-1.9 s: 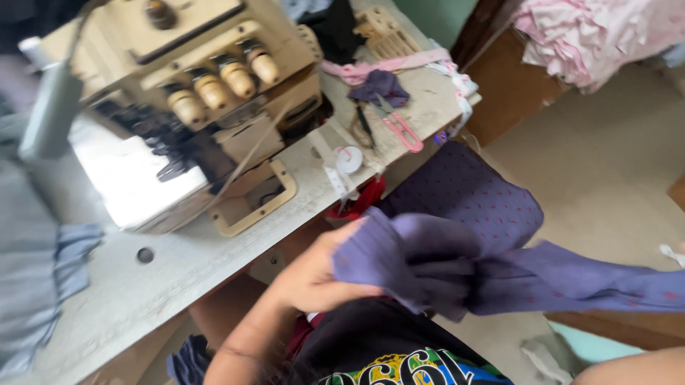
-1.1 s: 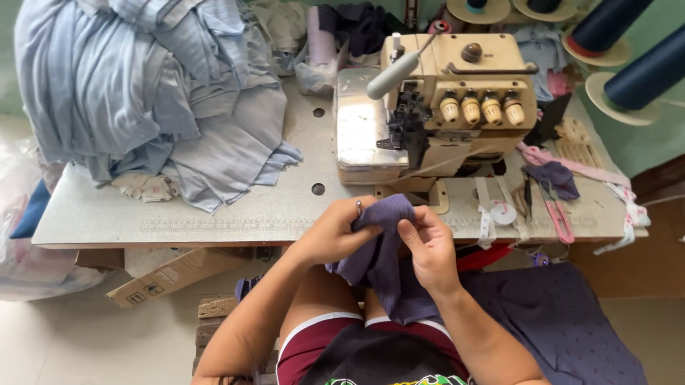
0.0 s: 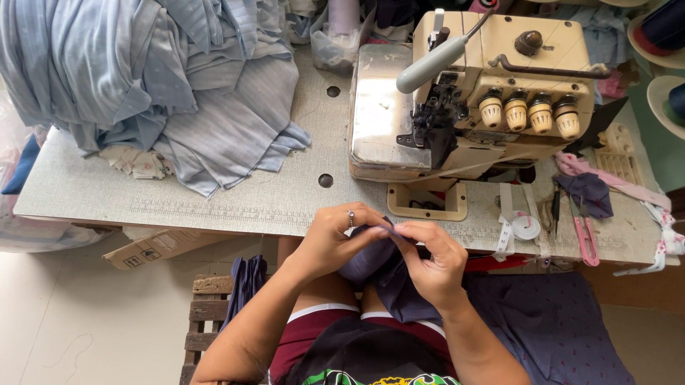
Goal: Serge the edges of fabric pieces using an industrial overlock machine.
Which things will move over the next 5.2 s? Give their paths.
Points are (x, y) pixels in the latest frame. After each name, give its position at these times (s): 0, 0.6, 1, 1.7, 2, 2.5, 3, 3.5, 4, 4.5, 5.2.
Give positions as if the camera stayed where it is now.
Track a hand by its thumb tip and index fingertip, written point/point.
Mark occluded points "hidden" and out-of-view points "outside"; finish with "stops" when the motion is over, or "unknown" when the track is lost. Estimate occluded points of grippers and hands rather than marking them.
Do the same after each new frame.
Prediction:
purple ribbed fabric piece with red motifs: (392, 274) (380, 269) (357, 236) (303, 160) (312, 169) (339, 176) (364, 217) (367, 238) (365, 200) (365, 198) (333, 135)
left hand: (386, 230)/(390, 228) (373, 231)/(373, 226) (347, 167)/(336, 174) outside outside (311, 26)/(297, 22) (407, 129)/(399, 135) (420, 162)/(416, 153) (399, 293)/(410, 252) (342, 225)/(365, 216) (349, 101)/(359, 94)
right hand: (393, 233)/(396, 230) (382, 243)/(382, 247) (381, 223)/(378, 226) (394, 174)/(408, 166) (425, 169)/(420, 165) (431, 221)/(450, 216) (401, 315)/(406, 321) (418, 328)/(425, 334) (414, 326)/(417, 328) (428, 292)/(428, 298) (418, 172)/(413, 158)

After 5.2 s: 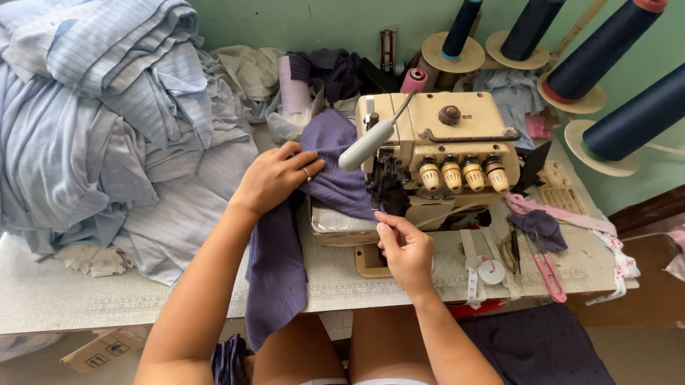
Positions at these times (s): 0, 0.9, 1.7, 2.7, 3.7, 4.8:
purple ribbed fabric piece with red motifs: (300, 203) (405, 285) (342, 345) (309, 371) (313, 256) (323, 239)
left hand: (310, 171)/(319, 164) (393, 296)/(383, 251) (256, 359)/(260, 367) (261, 336)/(264, 332) (333, 164)/(322, 158) (382, 370)/(381, 279)
right hand: (382, 228)/(376, 216) (420, 227)/(415, 228) outside/(407, 375) (318, 348)/(317, 338) (383, 320)/(393, 318) (387, 359)/(388, 365)

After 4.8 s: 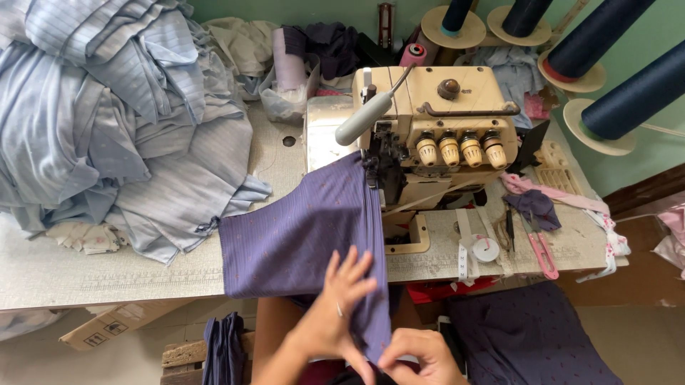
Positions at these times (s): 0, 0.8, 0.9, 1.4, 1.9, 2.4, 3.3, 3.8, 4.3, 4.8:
purple ribbed fabric piece with red motifs: (316, 235) (314, 204) (308, 197) (269, 170) (367, 264) (259, 232) (261, 243) (257, 246) (404, 336) (366, 309)
left hand: (378, 372)/(377, 279) (307, 205)/(325, 199) (305, 187)/(319, 181) (252, 154)/(256, 155) (406, 303)/(389, 299) (243, 200)/(213, 174) (233, 270)/(224, 265) (287, 284)/(287, 287) (244, 226)/(249, 233) (255, 258)/(253, 269)
right hand: (383, 362)/(385, 369) (383, 248)/(377, 237) (376, 227)/(371, 214) (352, 228)/(348, 224) (396, 218)/(388, 223) (346, 281)/(345, 280) (287, 300)/(291, 290) (305, 284)/(298, 287) (543, 324)/(549, 332) (491, 355)/(498, 372)

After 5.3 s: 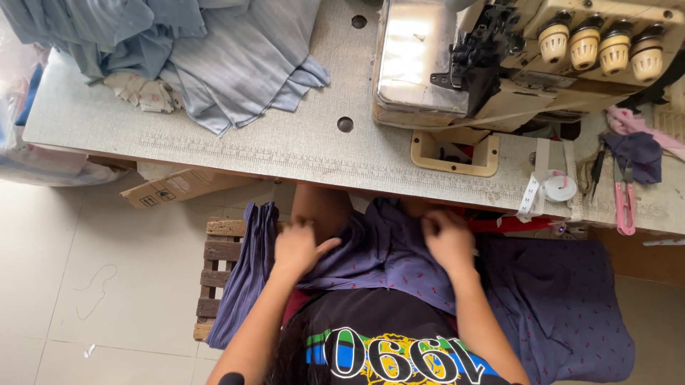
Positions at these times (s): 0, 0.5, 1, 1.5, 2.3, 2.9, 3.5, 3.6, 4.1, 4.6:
purple ribbed fabric piece with red motifs: (385, 257) (355, 260) (352, 268) (360, 248) (432, 240) (447, 257) (412, 241) (411, 240) (404, 242) (404, 240)
left hand: (343, 241)/(312, 227) (312, 220)/(306, 224) (293, 244)/(302, 251) (287, 232)/(318, 187) (367, 198)/(391, 183) (447, 236)/(502, 244) (442, 162)/(441, 168) (435, 161)/(434, 174) (435, 171)/(428, 171) (447, 164)/(449, 141)
right hand: (426, 221)/(430, 217) (365, 205)/(358, 200) (339, 218)/(330, 220) (392, 227)/(385, 225) (512, 188)/(515, 180) (505, 164)/(507, 159) (447, 159)/(451, 152) (443, 161)/(447, 154) (439, 169)/(440, 157) (434, 179)/(437, 161)

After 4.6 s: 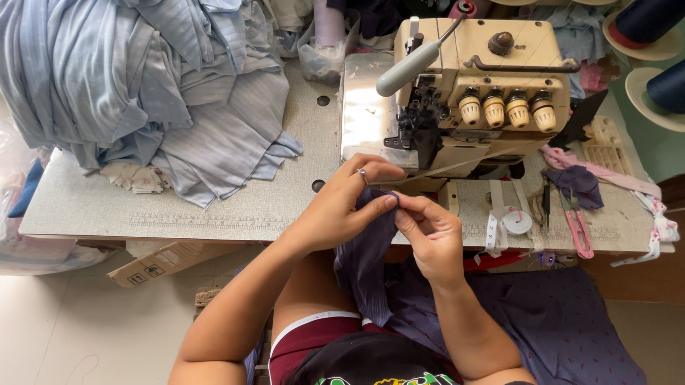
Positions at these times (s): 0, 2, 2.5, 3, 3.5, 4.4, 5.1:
purple ribbed fabric piece with red motifs: (377, 267) (362, 216) (377, 209) (339, 198) (373, 229) (379, 247) (381, 247)
right hand: (396, 212)/(396, 198) (472, 253)/(479, 250) (492, 227)/(503, 223) (432, 306)/(424, 294) (391, 347)/(392, 356) (379, 361)/(394, 364) (386, 355)/(401, 363)

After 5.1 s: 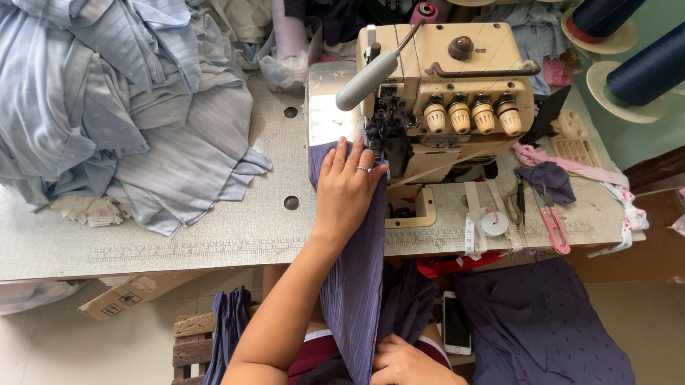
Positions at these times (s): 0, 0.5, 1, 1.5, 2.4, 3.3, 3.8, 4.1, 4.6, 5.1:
purple ribbed fabric piece with red motifs: (356, 273) (359, 271) (362, 263) (361, 250) (345, 218) (325, 187) (349, 164) (326, 164) (331, 163) (327, 170)
left hand: (388, 165)/(370, 156) (387, 177)/(375, 167) (371, 185)/(350, 160) (336, 263)/(323, 199) (313, 205)/(306, 167) (309, 84)/(289, 38) (334, 254)/(312, 192) (227, 193)/(211, 173) (324, 204)/(348, 202) (318, 207)/(326, 197)
right hand: (371, 383)/outside (369, 382)/outside outside outside (388, 335)/(398, 337) (386, 215)/(385, 211) (402, 220)/(410, 206) (401, 218)/(408, 210) (397, 219)/(389, 204) (377, 237)/(370, 217)

